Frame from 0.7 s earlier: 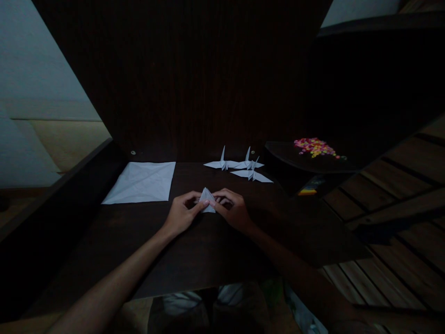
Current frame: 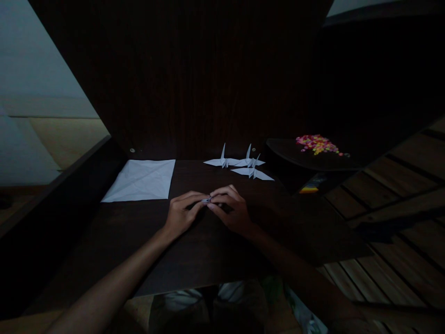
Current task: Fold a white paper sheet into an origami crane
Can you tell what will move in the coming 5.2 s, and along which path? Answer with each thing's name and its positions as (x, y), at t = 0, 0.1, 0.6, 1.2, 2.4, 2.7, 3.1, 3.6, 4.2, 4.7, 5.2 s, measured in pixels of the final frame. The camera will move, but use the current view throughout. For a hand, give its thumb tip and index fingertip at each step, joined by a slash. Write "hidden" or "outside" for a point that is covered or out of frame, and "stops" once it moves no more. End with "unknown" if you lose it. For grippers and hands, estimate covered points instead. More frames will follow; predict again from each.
partly folded white origami paper: (207, 199) (207, 200) (207, 204) (207, 209) (207, 208) (207, 208) (207, 208) (203, 201) (209, 190) (209, 183) (209, 183)
left hand: (206, 202)/(211, 199) (206, 203)/(211, 200) (207, 206)/(212, 204) (207, 206)/(212, 208) (209, 208)/(210, 212) (210, 208)/(210, 213) (211, 209)/(212, 213) (208, 199)/(203, 201) (210, 203)/(203, 186) (207, 199)/(201, 179) (207, 199)/(206, 189)
right hand: (211, 206)/(209, 204) (211, 206)/(209, 204) (211, 207)/(210, 203) (212, 210)/(209, 213) (209, 212)/(209, 212) (210, 211)/(208, 213) (210, 211)/(209, 212) (208, 206)/(211, 207) (215, 194)/(215, 188) (215, 196)/(214, 178) (216, 196)/(215, 177)

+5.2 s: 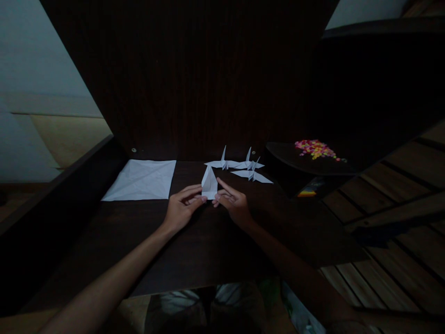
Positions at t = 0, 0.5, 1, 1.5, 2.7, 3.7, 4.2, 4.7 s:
partly folded white origami paper: (209, 185) (210, 192) (209, 187) (208, 188) (206, 190) (207, 190) (210, 194) (210, 194)
left hand: (207, 199)/(206, 190) (205, 198)/(206, 196) (206, 199)/(203, 194) (205, 198)/(203, 193) (202, 198)/(202, 194) (201, 196)/(202, 197) (209, 200)/(198, 195) (208, 200)/(197, 195)
right hand: (216, 197)/(215, 179) (217, 197)/(214, 195) (215, 198)/(215, 192) (213, 199)/(216, 195) (211, 203)/(210, 198) (216, 198)/(214, 196) (213, 199)/(218, 196) (215, 198)/(223, 193)

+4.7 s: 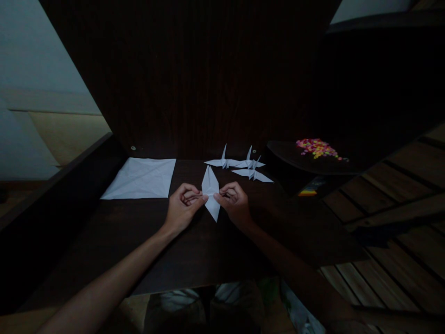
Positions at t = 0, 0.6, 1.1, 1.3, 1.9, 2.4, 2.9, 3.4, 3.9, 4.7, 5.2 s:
left hand: (208, 199)/(197, 194) (210, 199)/(203, 189) (209, 199)/(207, 195) (210, 200)/(208, 196) (210, 200)/(208, 200) (210, 199)/(207, 196) (208, 197)/(200, 188) (208, 197)/(202, 188) (207, 197)/(202, 189) stops
right hand: (215, 197)/(224, 192) (213, 198)/(221, 192) (214, 195)/(219, 190) (214, 194)/(216, 189) (213, 198)/(216, 201) (216, 193)/(214, 196) (215, 197)/(213, 191) (216, 193)/(212, 190) (216, 195)/(214, 193) stops

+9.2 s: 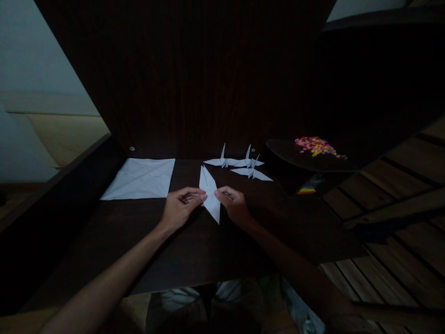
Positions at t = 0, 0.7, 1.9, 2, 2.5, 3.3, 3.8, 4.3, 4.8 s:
left hand: (207, 199)/(204, 195) (209, 202)/(204, 182) (205, 196)/(197, 185) (204, 196)/(199, 189) (200, 195)/(203, 191) (202, 200)/(205, 192) (205, 198)/(205, 193) (208, 201)/(198, 178) (208, 197)/(204, 190)
right hand: (216, 193)/(215, 197) (215, 191)/(214, 196) (213, 196)/(214, 191) (214, 195)/(213, 192) (218, 194)/(214, 188) (218, 202)/(216, 189) (216, 197)/(215, 190) (215, 194)/(220, 189) (212, 196)/(219, 191)

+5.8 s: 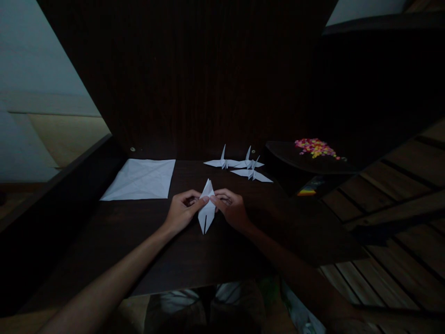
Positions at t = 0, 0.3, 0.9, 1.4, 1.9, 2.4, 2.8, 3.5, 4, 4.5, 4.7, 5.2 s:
partly folded white origami paper: (207, 206) (211, 212) (209, 204) (211, 199) (210, 198) (211, 201) (212, 201) (209, 188) (208, 193) (211, 196) (211, 199) (209, 201)
left hand: (209, 200)/(206, 203) (208, 197)/(206, 199) (203, 193)/(200, 186) (203, 195)/(201, 192) (202, 200)/(203, 199) (206, 205)/(210, 202) (207, 207)/(212, 201) (204, 194)/(201, 193) (206, 195)/(205, 197) (208, 200)/(206, 203) stops
right hand: (211, 199)/(212, 197) (211, 201)/(209, 201) (211, 200)/(207, 196) (214, 196)/(211, 193) (217, 195)/(215, 198) (217, 198)/(215, 202) (213, 202)/(211, 200) (213, 196)/(214, 200) (215, 196)/(218, 202) (214, 195)/(218, 202) (213, 198)/(218, 204) (212, 201)/(216, 208)

